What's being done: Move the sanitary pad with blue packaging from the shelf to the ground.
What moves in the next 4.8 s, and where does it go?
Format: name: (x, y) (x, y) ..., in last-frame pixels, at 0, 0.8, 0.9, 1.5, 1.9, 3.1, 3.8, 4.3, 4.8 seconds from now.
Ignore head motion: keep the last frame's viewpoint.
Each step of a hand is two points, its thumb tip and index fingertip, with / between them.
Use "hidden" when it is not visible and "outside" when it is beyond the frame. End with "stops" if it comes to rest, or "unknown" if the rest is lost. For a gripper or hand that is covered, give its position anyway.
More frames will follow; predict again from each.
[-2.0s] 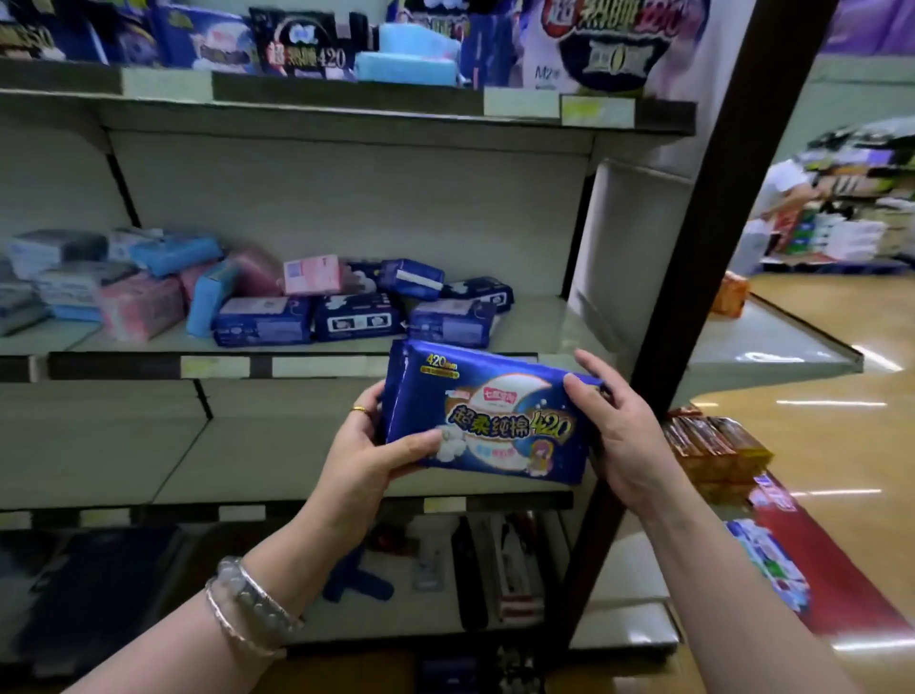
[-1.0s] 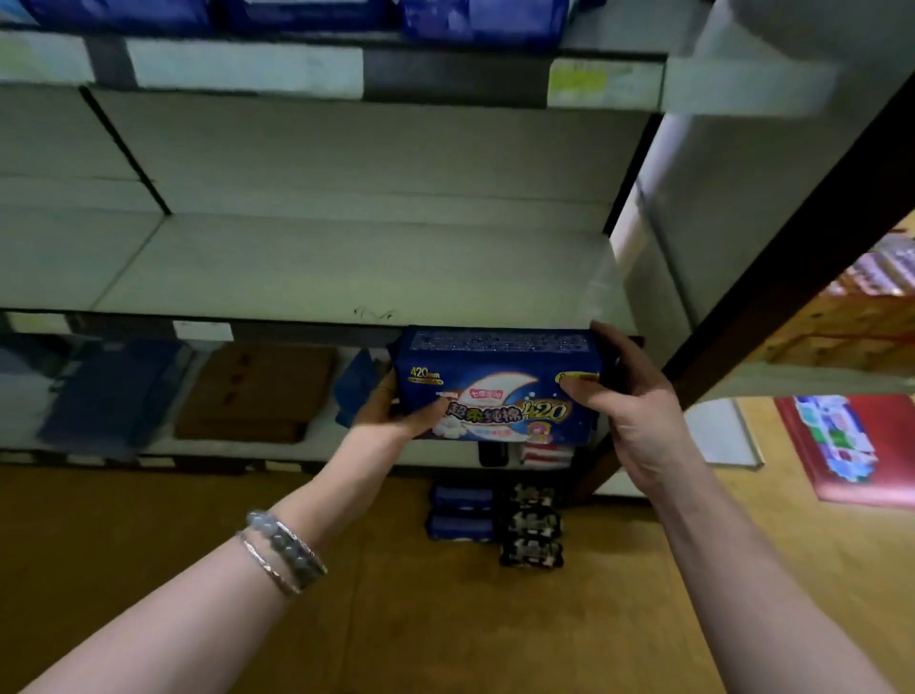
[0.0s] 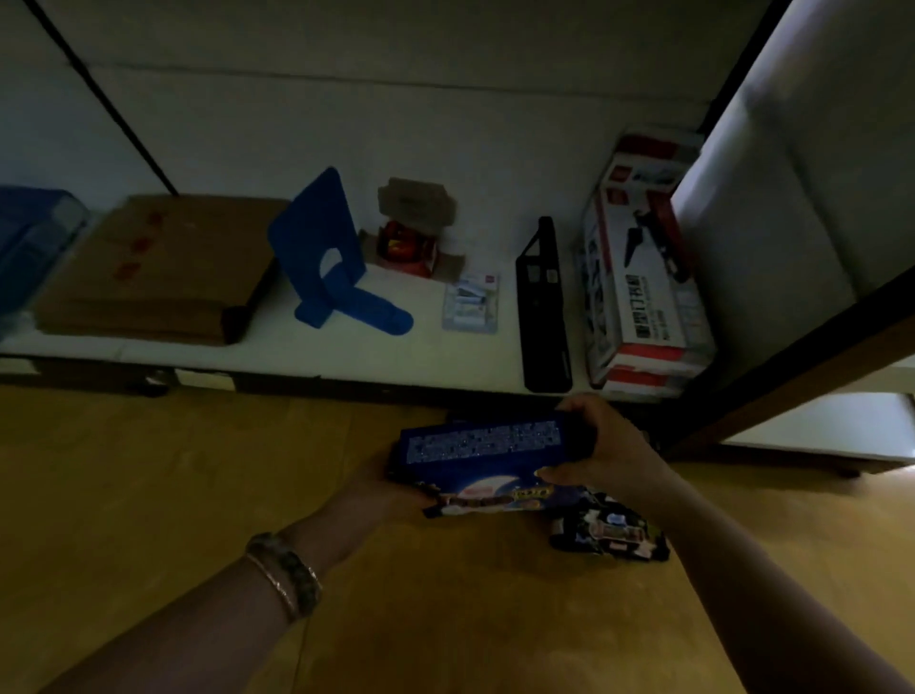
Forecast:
dark blue 420 sanitary pad pack: (490, 465) (479, 552) (476, 550) (480, 536) stops
left hand: (453, 498)/(437, 442) (452, 558)/(448, 540) unknown
right hand: (540, 474)/(552, 412) (517, 577)/(519, 512) (514, 574)/(515, 513) (522, 534)/(519, 500) (519, 545)/(524, 496) unknown

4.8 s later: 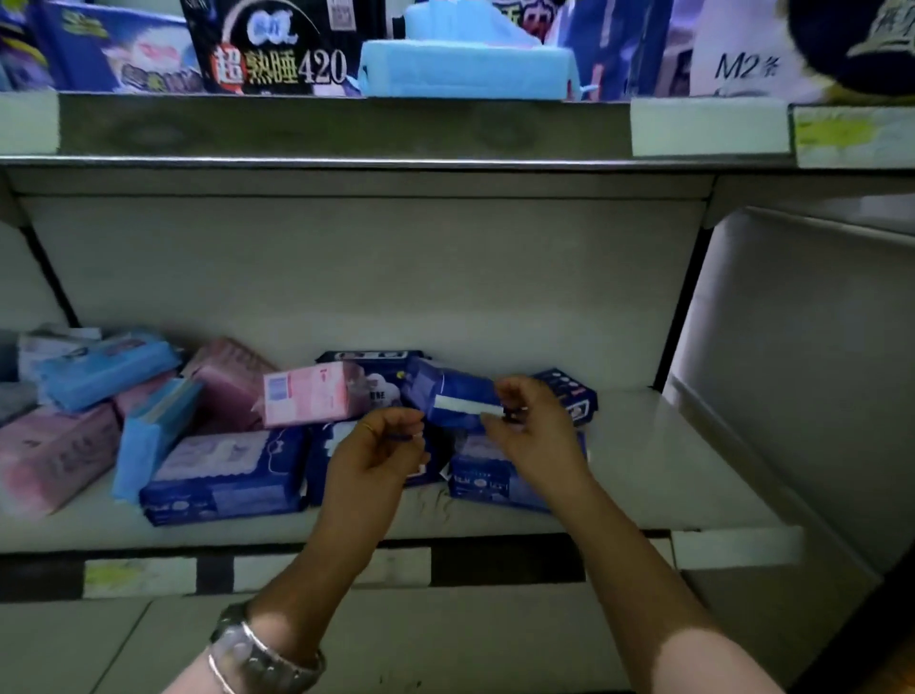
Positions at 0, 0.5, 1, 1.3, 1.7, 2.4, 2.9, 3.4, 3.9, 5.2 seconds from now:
blue sanitary pad pack with woman illustration: (455, 396) (441, 372) (527, 380) (529, 454) (456, 512) outside outside outside outside outside
left hand: (417, 439)/(422, 417) (397, 417)/(396, 394) (439, 381)/(453, 374) (445, 479)/(453, 457) (337, 567)/(357, 525) outside outside outside outside outside
right hand: (481, 414)/(487, 384) (442, 390)/(460, 340) (584, 345)/(573, 344) (614, 413)/(569, 412) (561, 475)/(526, 479) outside outside outside outside outside

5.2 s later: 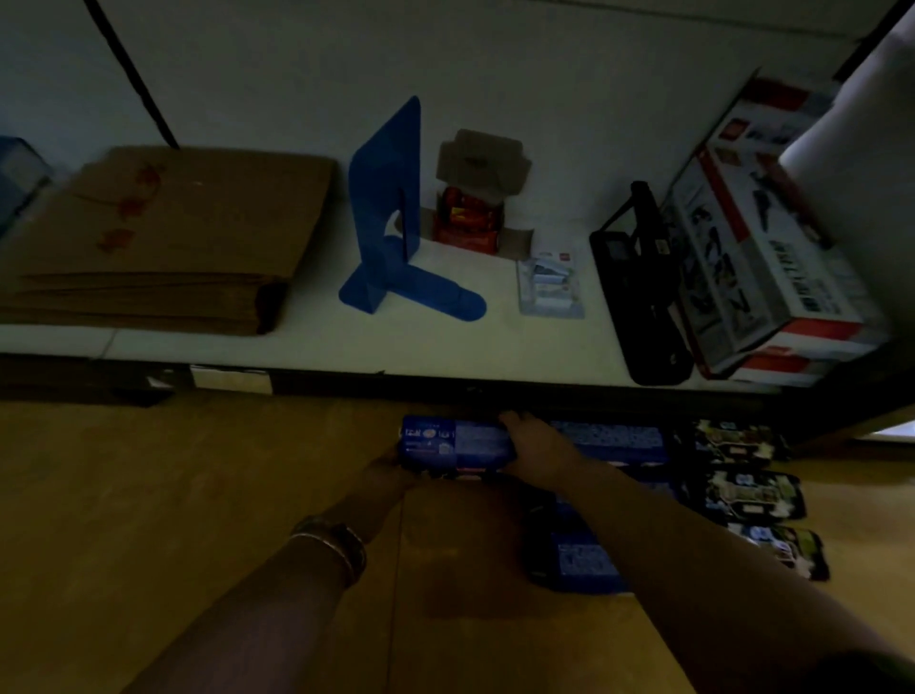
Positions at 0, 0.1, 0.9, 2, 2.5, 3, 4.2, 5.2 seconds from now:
blue sanitary pad pack with woman illustration: (456, 446) (455, 446) (461, 440) (471, 435) stops
left hand: (415, 485)/(427, 450) (412, 478)/(424, 450) (421, 470)/(437, 442) (438, 365)/(455, 336) outside unknown
right hand: (489, 459)/(495, 421) (487, 461)/(492, 419) (503, 455)/(490, 413) (549, 304)/(540, 293) unknown

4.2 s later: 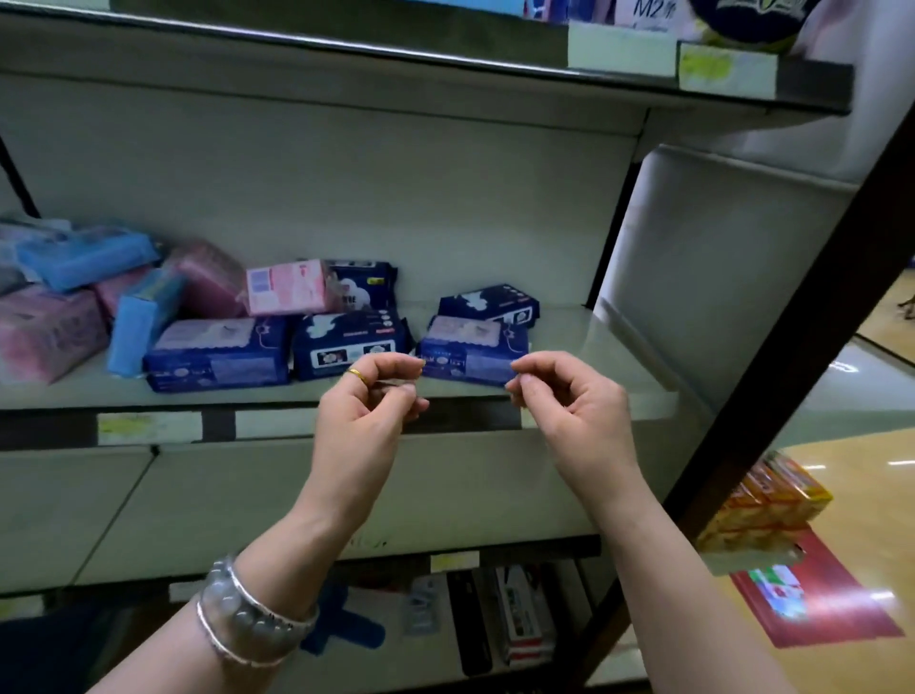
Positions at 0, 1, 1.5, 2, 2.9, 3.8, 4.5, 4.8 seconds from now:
blue sanitary pad pack with woman illustration: (473, 351) (470, 332) (469, 307) (475, 434) (247, 519) (196, 672) outside outside
left hand: (410, 384)/(426, 366) (405, 343)/(403, 317) (449, 326)/(427, 267) (439, 435)/(405, 401) (119, 556)/(121, 568) outside/(169, 666) outside outside
right hand: (519, 377)/(505, 370) (461, 341)/(485, 325) (490, 285)/(474, 323) (562, 431)/(553, 400) (327, 467)/(350, 459) (272, 634)/(300, 600) outside/(368, 683) outside

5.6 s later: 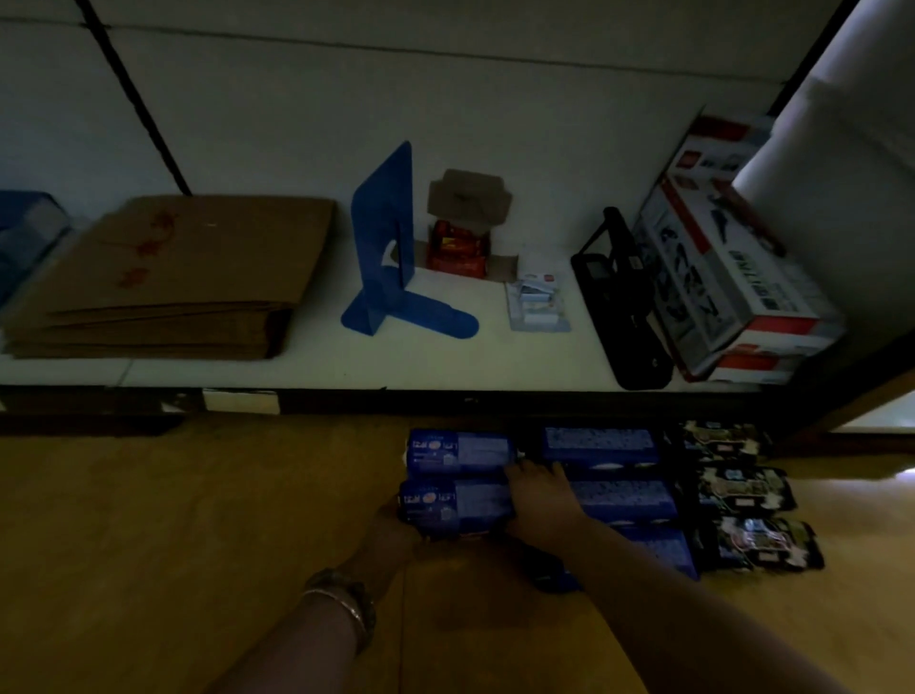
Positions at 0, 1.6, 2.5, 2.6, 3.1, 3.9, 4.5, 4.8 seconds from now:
left hand: (423, 517)/(439, 510) (428, 497)/(410, 466) (583, 164)/(655, 30) unknown
right hand: (496, 511)/(499, 458) (496, 488)/(501, 450) (835, 11)/(722, 83) unknown

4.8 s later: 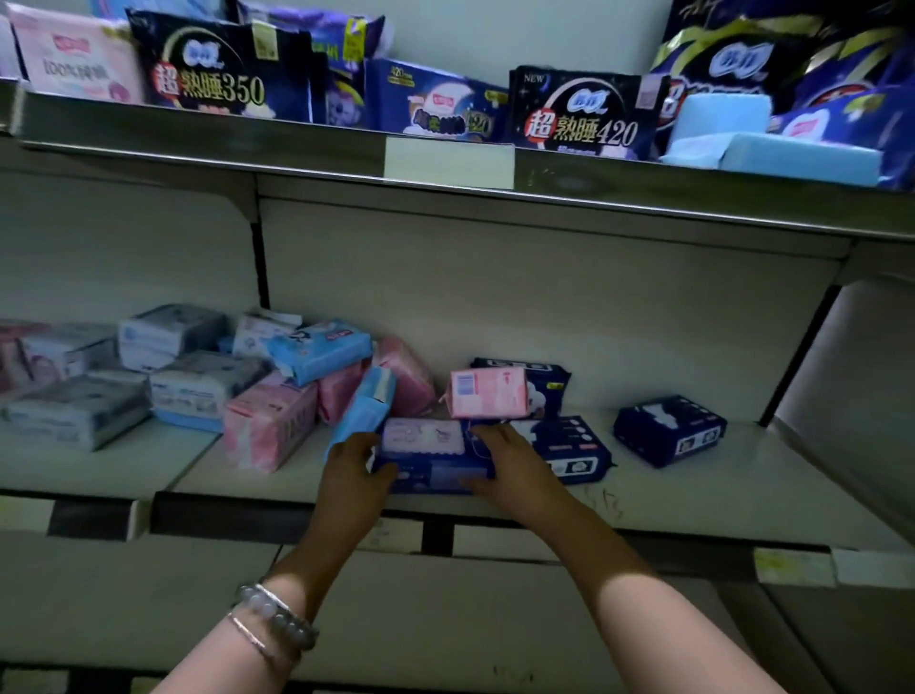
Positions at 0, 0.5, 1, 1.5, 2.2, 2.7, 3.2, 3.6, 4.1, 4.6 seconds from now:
blue sanitary pad pack with woman illustration: (433, 455) (432, 451) (468, 424) (727, 500) outside outside outside outside outside outside
left hand: (391, 468)/(381, 443) (411, 461)/(395, 424) (430, 437)/(412, 359) (685, 520)/(652, 467) outside outside outside outside outside outside
right hand: (459, 474)/(466, 421) (461, 476)/(459, 414) (504, 433)/(517, 393) (850, 477)/(831, 478) outside outside outside outside outside outside

